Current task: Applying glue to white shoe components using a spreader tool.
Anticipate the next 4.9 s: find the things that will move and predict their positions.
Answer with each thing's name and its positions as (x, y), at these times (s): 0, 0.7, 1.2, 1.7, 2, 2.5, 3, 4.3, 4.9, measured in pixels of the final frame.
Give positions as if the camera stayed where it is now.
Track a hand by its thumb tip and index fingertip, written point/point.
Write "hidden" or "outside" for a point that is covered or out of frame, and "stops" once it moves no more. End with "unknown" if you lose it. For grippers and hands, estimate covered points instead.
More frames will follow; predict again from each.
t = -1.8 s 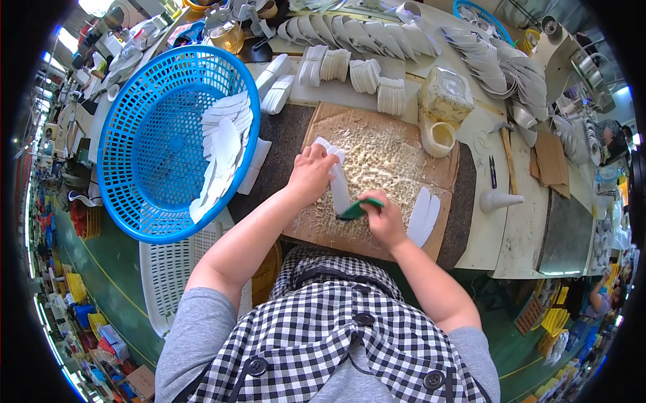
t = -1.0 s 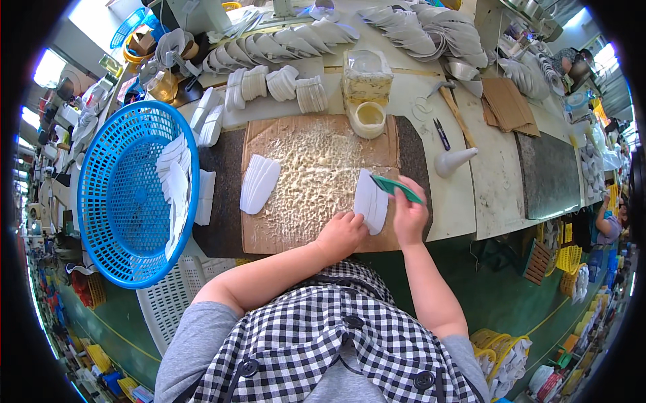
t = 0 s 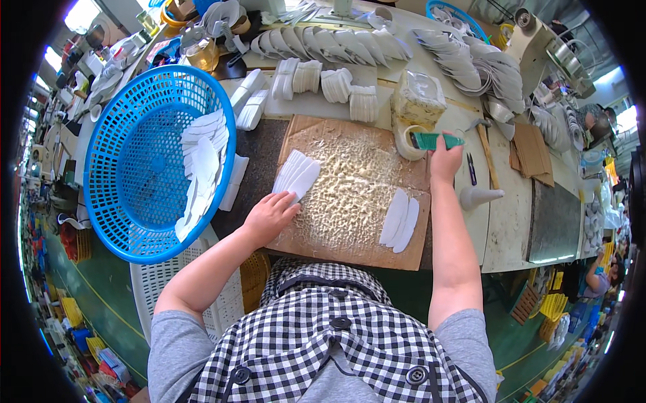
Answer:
green glue spreader: (436, 141) (332, 188) (377, 230) (410, 197) (400, 233) (394, 218) (329, 169) (396, 203) (431, 142)
white shoe strip: (306, 180) (320, 207) (328, 208) (392, 217) (391, 213) (391, 213) (391, 213) hidden hidden
white shoe strip: hidden hidden hidden hidden hidden (300, 180) (318, 190) (386, 214) (383, 214)
left hand: (288, 217)/(299, 205) (312, 209)/(315, 195) (337, 188)/(335, 182) (371, 249)/(381, 242) (300, 220)/(311, 200) (291, 214)/(300, 201) (319, 230)/(328, 218) (367, 242)/(371, 238) (292, 219)/(301, 206)
right hand: (439, 137)/(441, 134) (336, 184)/(336, 174) (383, 227)/(384, 221) (414, 199)/(417, 194) (406, 228)/(409, 223) (396, 218)/(398, 211) (332, 175)/(332, 164) (398, 215)/(397, 204) (436, 140)/(439, 135)

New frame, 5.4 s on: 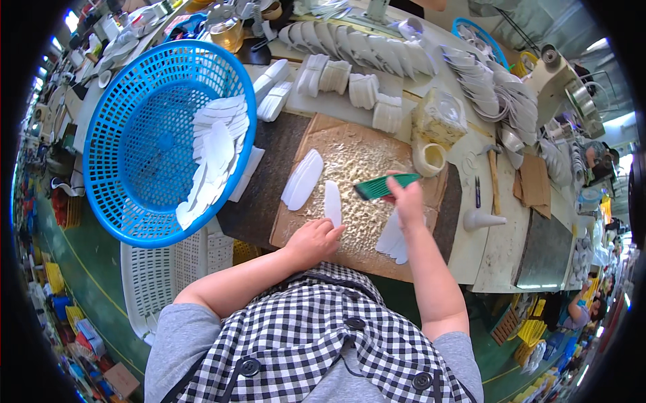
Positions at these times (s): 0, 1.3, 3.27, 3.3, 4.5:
green glue spreader: (385, 185) (415, 237) (343, 236) (343, 239) (381, 253)
white shoe strip: (332, 204) (397, 183) hidden hidden hidden
white shoe strip: hidden hidden (333, 211) (333, 213) (383, 223)
left hand: (336, 242)/(344, 227) (381, 201)/(382, 199) (323, 208)/(333, 195) (324, 203)/(336, 190) (321, 219)/(332, 206)
right hand: (391, 177)/(390, 172) (422, 235)/(422, 229) (349, 231)/(349, 225) (349, 235)/(349, 228) (389, 250)/(388, 245)

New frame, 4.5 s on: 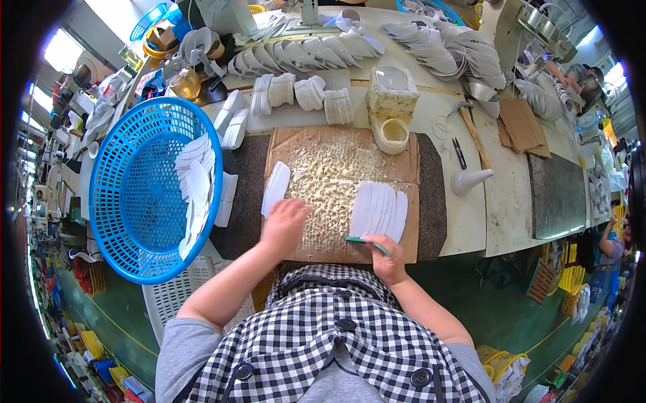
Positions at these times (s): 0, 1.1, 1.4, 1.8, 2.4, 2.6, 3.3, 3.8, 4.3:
green glue spreader: (367, 242) (347, 180) (312, 178) (302, 229) (410, 212) (399, 199) (359, 205) (314, 223) (417, 138)
white shoe strip: (281, 186) (291, 200) (297, 209) (295, 214) (337, 178) (350, 205) (345, 209) stops
white shoe strip: hidden hidden hidden hidden hidden (278, 191) (285, 196) (291, 209) (295, 214)
left hand: (303, 224)/(310, 209) (292, 235)/(299, 217) (308, 240)/(312, 221) (296, 203)/(303, 191) (334, 207)/(347, 196) (348, 243)/(357, 234) (288, 230)/(294, 214) (294, 220)/(296, 208) (299, 197)/(305, 187)
right hand: (376, 237)/(371, 232) (353, 169)/(352, 166) (316, 174)/(316, 168) (308, 226)/(307, 218) (415, 210)/(418, 203) (405, 197)/(407, 190) (360, 204)/(361, 196) (321, 228)/(309, 219) (417, 136)/(419, 129)

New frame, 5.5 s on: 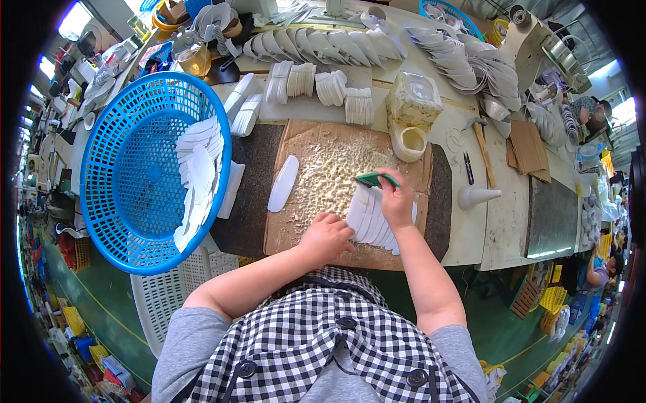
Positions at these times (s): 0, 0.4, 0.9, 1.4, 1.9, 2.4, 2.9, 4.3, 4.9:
green glue spreader: (376, 179) (369, 219) (339, 186) (327, 208) (341, 224) (381, 189) (362, 229) (355, 232) (391, 216)
white shoe strip: (357, 209) (341, 213) (341, 213) (341, 213) (341, 213) hidden hidden hidden hidden
white shoe strip: (284, 182) (284, 182) (311, 204) (310, 212) (313, 212) (350, 210) stops
white shoe strip: hidden hidden (272, 180) (272, 180) (272, 180) (272, 180) (280, 181) (302, 225) (319, 195)
left hand: (342, 242)/(347, 233) (281, 217)/(289, 203) (319, 239)/(327, 222) (305, 192)/(311, 184) (318, 191)/(320, 186) (342, 249)/(348, 242) (284, 212)/(289, 199) (303, 217)/(303, 196) (315, 194)/(317, 191)
right hand: (381, 179)/(382, 172) (374, 217)/(374, 212) (342, 179)/(342, 172) (334, 205)/(329, 197) (346, 216)/(345, 209) (387, 180)/(386, 176) (366, 224)/(365, 219) (358, 230)/(358, 223) (396, 212)/(395, 206)

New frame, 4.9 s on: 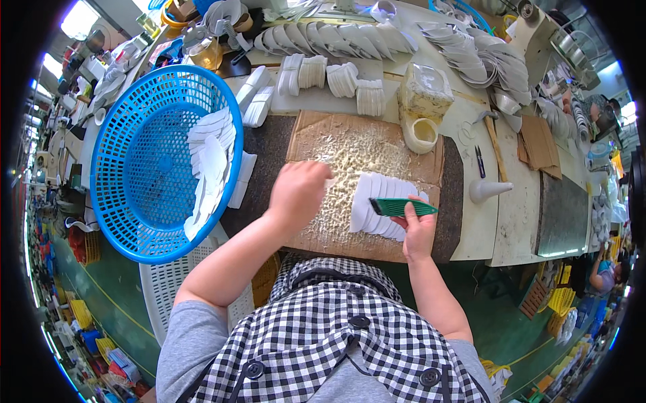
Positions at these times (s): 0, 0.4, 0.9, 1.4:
green glue spreader: (401, 208) (396, 190) (368, 213) (448, 134)
white shoe strip: (328, 182) (357, 196) stops
left hand: (325, 184)/(327, 180) (359, 231)/(363, 222) (338, 219)/(343, 214) (336, 230)/(342, 218)
right hand: (406, 203)/(406, 197) (402, 185)/(402, 179) (371, 212)/(372, 206) (453, 131)/(453, 123)

